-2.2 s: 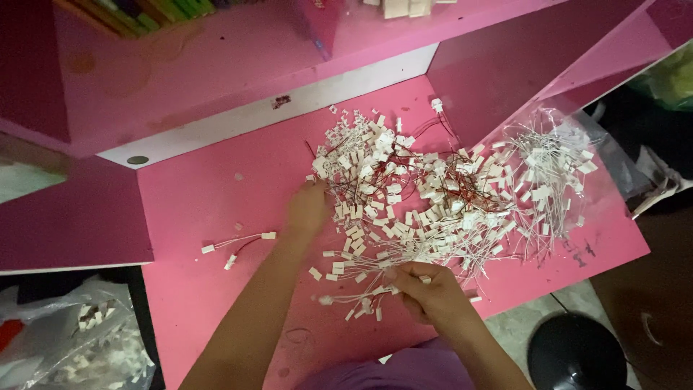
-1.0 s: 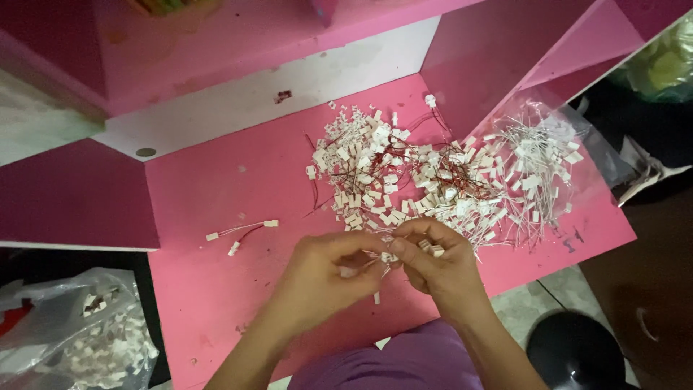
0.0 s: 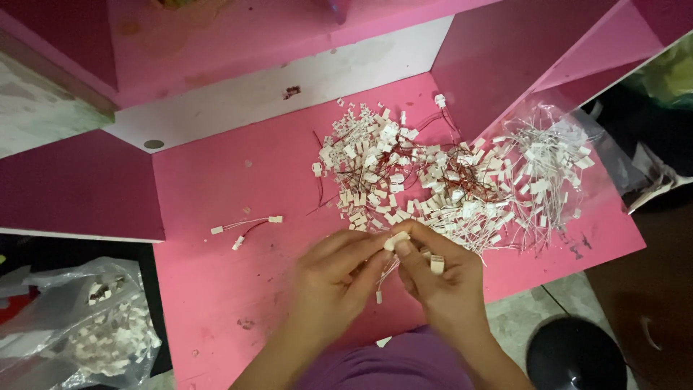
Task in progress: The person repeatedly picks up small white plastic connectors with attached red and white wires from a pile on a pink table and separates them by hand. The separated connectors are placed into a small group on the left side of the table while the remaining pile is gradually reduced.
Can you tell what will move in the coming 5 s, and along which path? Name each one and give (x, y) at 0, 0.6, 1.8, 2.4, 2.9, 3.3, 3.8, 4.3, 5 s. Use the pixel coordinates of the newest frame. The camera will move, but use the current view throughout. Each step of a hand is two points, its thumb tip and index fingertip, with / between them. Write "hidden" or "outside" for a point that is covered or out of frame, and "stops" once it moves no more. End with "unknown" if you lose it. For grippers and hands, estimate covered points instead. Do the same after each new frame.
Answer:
white connector assembly with red and white wires: (394, 243) (248, 236) (259, 226) stops
white connector with red and black wires: hidden hidden (374, 265) (381, 236) (383, 280) (376, 284) (355, 293) (362, 295) (355, 287)
left hand: (385, 256)/(386, 233) (282, 214)/(285, 215) (369, 221)/(380, 222) (380, 224)/(385, 216) (395, 238)/(401, 237) (393, 247)/(396, 246) (380, 254)/(380, 261) (386, 254)/(387, 260) (376, 249)/(375, 255)
right hand: (401, 243)/(387, 236) (431, 220)/(415, 237) (379, 255)/(365, 270) (386, 259)/(375, 260) (424, 218)/(411, 216) (414, 224)/(404, 220) (423, 229)/(406, 221) (411, 239)/(397, 231) (398, 248)/(393, 240)

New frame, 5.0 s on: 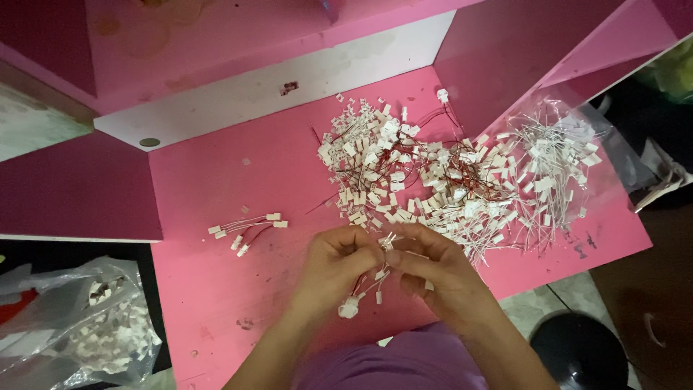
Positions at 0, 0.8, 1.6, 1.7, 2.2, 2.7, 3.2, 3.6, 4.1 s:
white connector with red and black wires: (355, 292) (345, 304) (343, 301) (345, 298) (377, 275) (369, 298) (387, 257) (403, 258) (393, 264)
left hand: (377, 253)/(375, 259) (378, 264)/(371, 273) (381, 252)/(377, 259) (381, 254)/(375, 261) (340, 187)/(334, 178) (381, 245)/(382, 233) (387, 258)/(387, 242) (401, 267)/(401, 246) (383, 246)/(387, 239)
right hand: (400, 253)/(394, 243) (399, 242)/(390, 235) (391, 247)/(384, 236) (390, 249)/(382, 236) (412, 240)/(405, 246) (393, 244)/(378, 245) (403, 246)/(392, 240) (420, 244)/(415, 244) (439, 238)/(432, 242)

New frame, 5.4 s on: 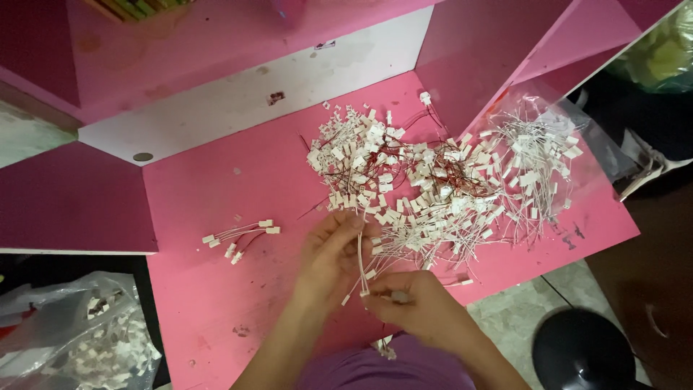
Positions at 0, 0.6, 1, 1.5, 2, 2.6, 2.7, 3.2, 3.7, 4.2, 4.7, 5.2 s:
white connector with red and black wires: (384, 336) (386, 296) (382, 291) (373, 298) (372, 282) (385, 252) (384, 251) (386, 251) (376, 285) (376, 245) (381, 248) (378, 252)
white connector with two white wires: (361, 260) (351, 301) (338, 307) (330, 312) (328, 315) (333, 324) (331, 323) (349, 303) (361, 290) (364, 251) (373, 252) (374, 266)
left hand: (356, 224)/(360, 221) (384, 250)/(390, 254) (389, 258)/(389, 263) (384, 269)/(381, 277) (378, 262)/(373, 272) (389, 260)/(380, 268) (388, 257)/(381, 266) (377, 257)/(373, 265) (326, 231)/(326, 226) (375, 262)/(372, 246) (382, 259)/(379, 242) (374, 259)/(373, 246)
right hand: (371, 304)/(365, 299) (417, 238)/(407, 234) (410, 244)/(402, 241) (419, 237)/(409, 240) (413, 241)/(405, 239) (400, 243)/(398, 234) (397, 243)/(396, 236) (398, 238)/(390, 238) (401, 250)/(399, 267) (390, 235)/(389, 246) (394, 235)/(392, 242) (391, 239)/(387, 244)

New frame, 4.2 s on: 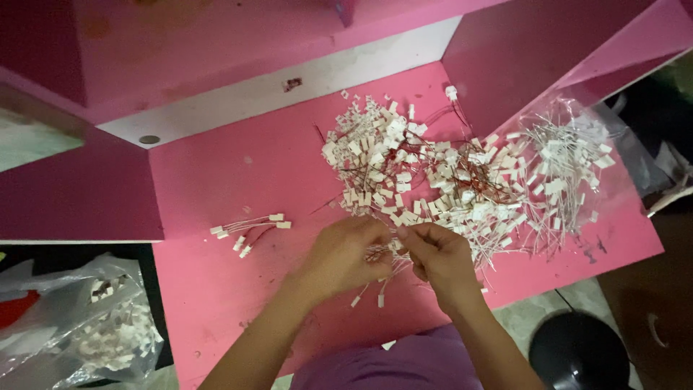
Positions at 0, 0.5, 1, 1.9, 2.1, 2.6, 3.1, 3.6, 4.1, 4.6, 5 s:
white connector with red and black wires: (391, 247) (397, 251) (395, 255) (266, 236) stops
white connector with two white wires: (379, 253) (389, 255) (391, 269) (257, 232) stops
white connector with red and black wires: hidden hidden hidden hidden hidden (394, 212) (395, 225) (394, 277) (390, 288) (377, 292) (359, 295)
left hand: (386, 261)/(383, 244) (394, 259)/(392, 241) (386, 259)/(386, 246) (355, 205)/(360, 200) (367, 207)/(378, 202) (382, 218)/(391, 204) (388, 201)/(389, 199) (417, 235)/(425, 238) (412, 239)/(423, 245) (404, 241)/(411, 243) (393, 246)/(397, 259)
right hand: (401, 233)/(399, 243) (407, 235)/(405, 241) (404, 238)/(398, 243) (425, 227)/(414, 235) (429, 228)/(416, 235) (419, 226)/(414, 241) (402, 245)/(399, 259) (435, 218)/(423, 219) (432, 225)/(425, 231) (439, 214)/(421, 209) (440, 227)/(419, 225)

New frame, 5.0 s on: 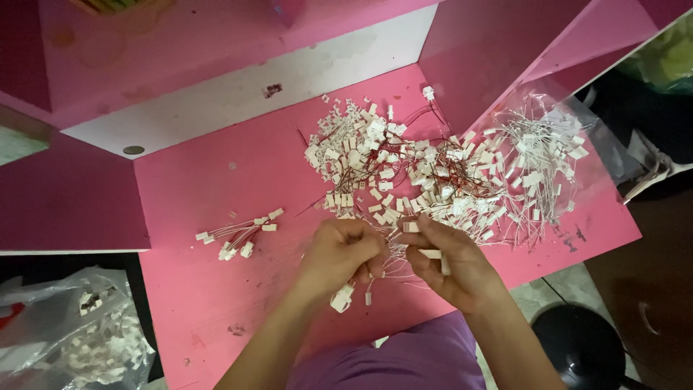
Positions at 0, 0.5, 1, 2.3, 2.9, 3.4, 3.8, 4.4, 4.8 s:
white connector with red and black wires: (348, 291) (348, 293) (343, 298) (344, 296) (384, 253) (374, 263) (372, 262) (362, 225) (363, 230)
left hand: (378, 242)/(383, 254) (384, 246)/(386, 259) (386, 256)/(384, 266) (394, 249)/(386, 263) (389, 250)/(380, 259) (311, 209)/(310, 208) (324, 215)/(322, 207) (360, 227)/(361, 221) (370, 231)/(373, 216)
right hand: (424, 221)/(404, 221) (420, 233)/(403, 224) (424, 248)/(407, 233) (410, 239)/(401, 237) (402, 242)/(399, 247) (411, 241)/(404, 247) (404, 236)/(397, 241) (371, 227)/(364, 228) (383, 227)/(376, 231)

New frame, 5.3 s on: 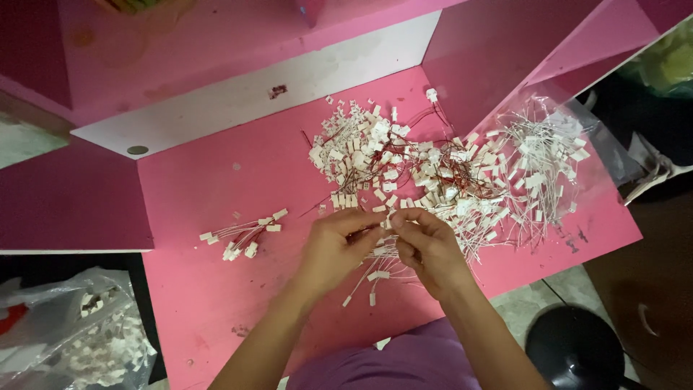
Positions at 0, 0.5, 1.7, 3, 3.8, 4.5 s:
white connector with red and black wires: (370, 229) (375, 234) (414, 276) (416, 314) (417, 272) (414, 279)
white connector with two white wires: hidden hidden (365, 272) (375, 244) (376, 273) (378, 280)
left hand: (380, 234)/(385, 216) (382, 238)/(386, 225) (368, 283)/(358, 272) (374, 206)/(382, 208) (389, 229)/(400, 234) (385, 235)/(404, 244)
right hand: (399, 221)/(395, 221) (399, 226)/(396, 229) (429, 228)/(422, 243) (382, 268)/(380, 277) (411, 215)/(407, 217) (409, 222)/(405, 226)

